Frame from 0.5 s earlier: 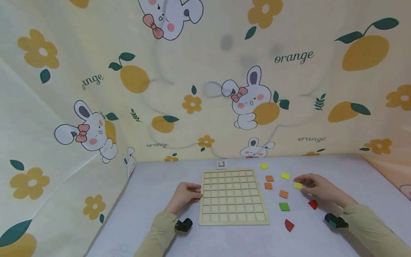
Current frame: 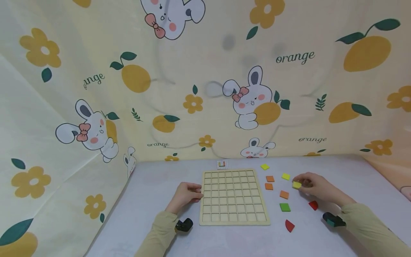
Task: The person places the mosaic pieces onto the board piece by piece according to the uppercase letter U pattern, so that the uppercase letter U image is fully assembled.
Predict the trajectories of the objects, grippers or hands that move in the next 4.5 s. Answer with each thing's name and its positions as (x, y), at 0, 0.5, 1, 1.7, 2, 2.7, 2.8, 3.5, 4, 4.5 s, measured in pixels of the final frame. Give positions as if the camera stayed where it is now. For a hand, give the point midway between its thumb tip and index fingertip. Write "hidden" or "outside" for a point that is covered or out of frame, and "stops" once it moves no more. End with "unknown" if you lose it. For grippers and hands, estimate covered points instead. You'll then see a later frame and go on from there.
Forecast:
yellow square tile: (297, 185) (275, 174) (242, 174) (222, 184) (220, 183) stops
right hand: (299, 185) (277, 174) (245, 173) (225, 183) (223, 182) (223, 180) (223, 180) (232, 176) (258, 169) (280, 167)

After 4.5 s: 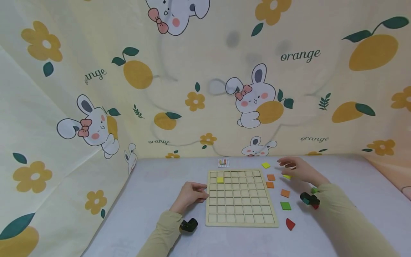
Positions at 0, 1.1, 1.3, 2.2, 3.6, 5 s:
yellow square tile: (287, 177) (287, 174) (287, 175) (251, 170) (221, 187) (220, 186)
right hand: (282, 167) (289, 176) (289, 176) (254, 170) (224, 185) (223, 183)

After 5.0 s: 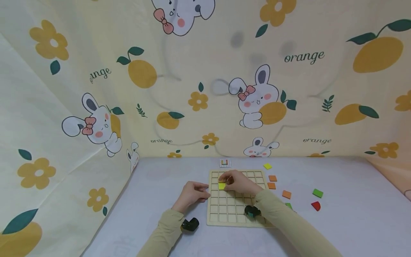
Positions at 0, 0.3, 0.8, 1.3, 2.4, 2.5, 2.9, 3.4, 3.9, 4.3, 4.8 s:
yellow square tile: (267, 166) (267, 166) (267, 166) (267, 166) (269, 168) (269, 169) (269, 170) (271, 168) (268, 172) (252, 178) (231, 187)
right hand: (225, 184) (231, 177) (254, 164) (269, 166) (272, 169) (272, 169) (272, 169) (273, 168) (270, 171) (255, 177) (234, 186)

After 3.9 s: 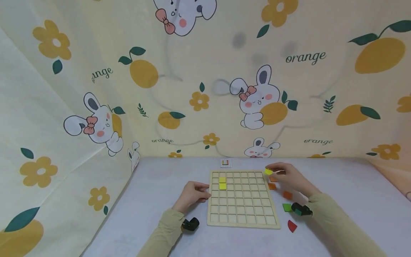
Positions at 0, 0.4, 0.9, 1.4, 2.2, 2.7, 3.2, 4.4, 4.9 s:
yellow square tile: (268, 172) (253, 178) (232, 187) (223, 194) stops
right hand: (271, 172) (256, 178) (235, 186) (227, 193) (226, 193) (225, 192) (226, 190) (279, 203) (291, 216)

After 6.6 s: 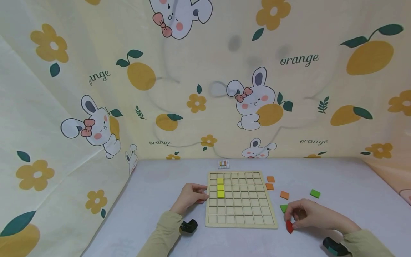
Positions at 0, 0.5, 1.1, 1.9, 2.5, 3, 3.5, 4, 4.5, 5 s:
red quarter-circle tile: (290, 226) (289, 223) (280, 206) (252, 198) (228, 201) (224, 202) stops
right hand: (293, 222) (292, 219) (283, 202) (254, 193) (229, 196) (225, 196) (224, 196) (226, 198) stops

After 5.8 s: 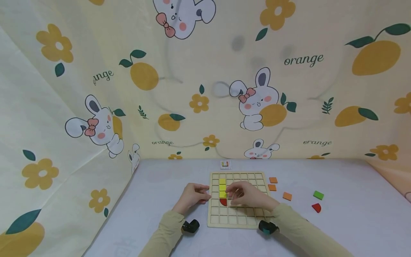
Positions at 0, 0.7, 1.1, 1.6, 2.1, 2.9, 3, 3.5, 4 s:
green square tile: (288, 209) (288, 209) (288, 209) (288, 209) (289, 210) (278, 200) (273, 198) (246, 199) (233, 203)
right hand: (232, 198) (266, 193) (286, 201) (290, 208) (290, 209) (280, 199) (275, 198) (250, 199) (236, 202)

